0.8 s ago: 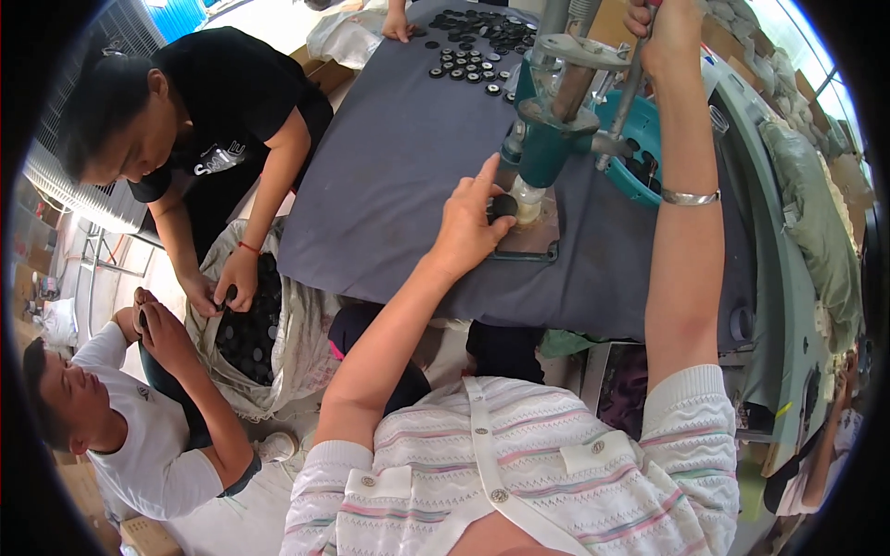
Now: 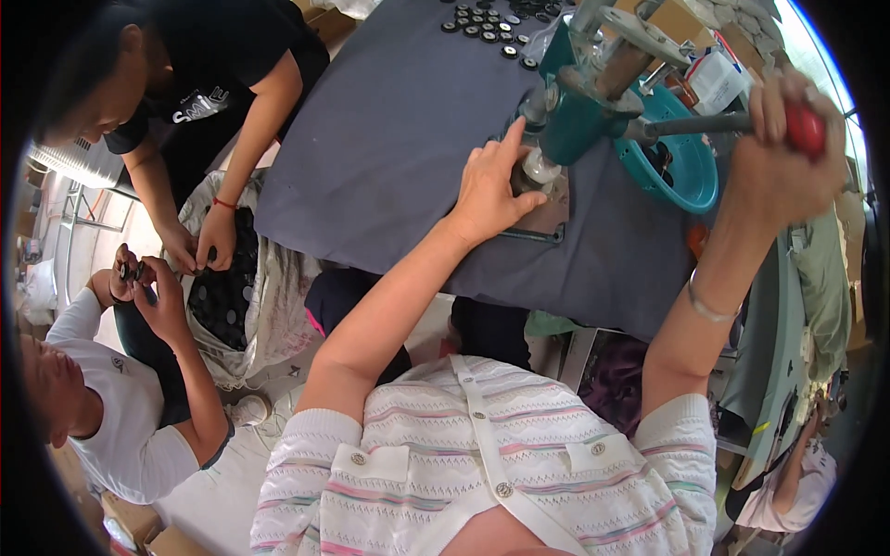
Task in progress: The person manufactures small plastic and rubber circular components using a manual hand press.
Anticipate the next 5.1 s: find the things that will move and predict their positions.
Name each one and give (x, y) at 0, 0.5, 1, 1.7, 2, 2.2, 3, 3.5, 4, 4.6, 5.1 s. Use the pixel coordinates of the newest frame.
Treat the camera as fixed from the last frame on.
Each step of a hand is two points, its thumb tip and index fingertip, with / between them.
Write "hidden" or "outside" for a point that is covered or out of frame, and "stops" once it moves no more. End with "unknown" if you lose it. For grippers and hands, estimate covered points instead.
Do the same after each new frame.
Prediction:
metal press lever with red handle: (730, 124) (665, 238) (660, 221) (649, 231) (656, 224) (654, 211) (652, 209) (652, 205) (648, 215) (657, 225) (673, 206)
left hand: (538, 202)/(520, 118) (558, 203)/(533, 121) (545, 199)/(526, 121) (545, 198)/(527, 122) (543, 195)/(527, 120) (544, 196)/(526, 121) (539, 197)/(523, 123) (544, 197)/(526, 123) (520, 193)/(503, 122) (534, 193)/(520, 118) (535, 196)/(517, 123)
right hand: (827, 113)/(807, 82) (663, 317)/(660, 319) (672, 309)/(665, 305) (677, 332)/(652, 310) (670, 316)/(656, 303) (665, 306)/(657, 298) (660, 308)/(652, 302) (664, 306)/(654, 300) (682, 333)/(662, 301) (649, 331)/(641, 318) (705, 291)/(695, 289)

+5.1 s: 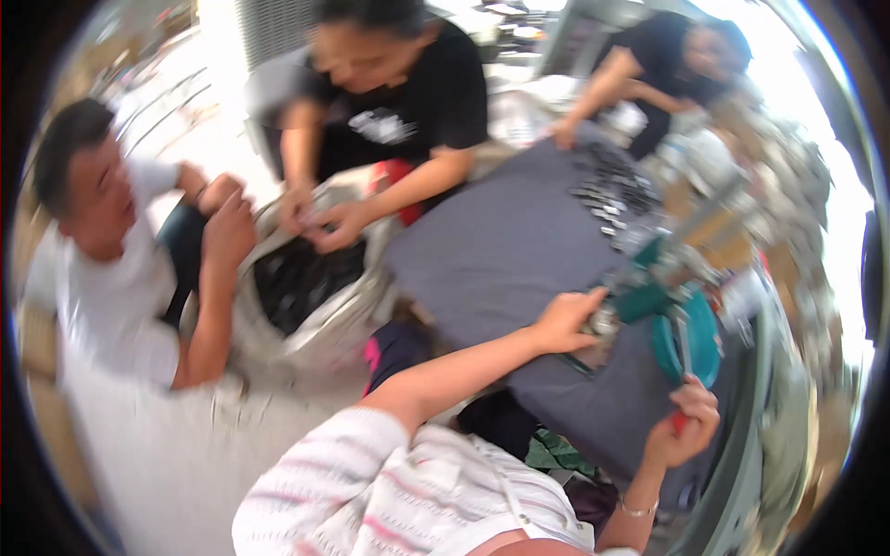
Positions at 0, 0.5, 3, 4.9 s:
left hand: (591, 340)/(604, 285) (597, 343)/(611, 290) (447, 353)/(445, 344) (520, 323)/(523, 318)
right hand: (691, 415)/(685, 413) (678, 429)/(675, 426) unknown

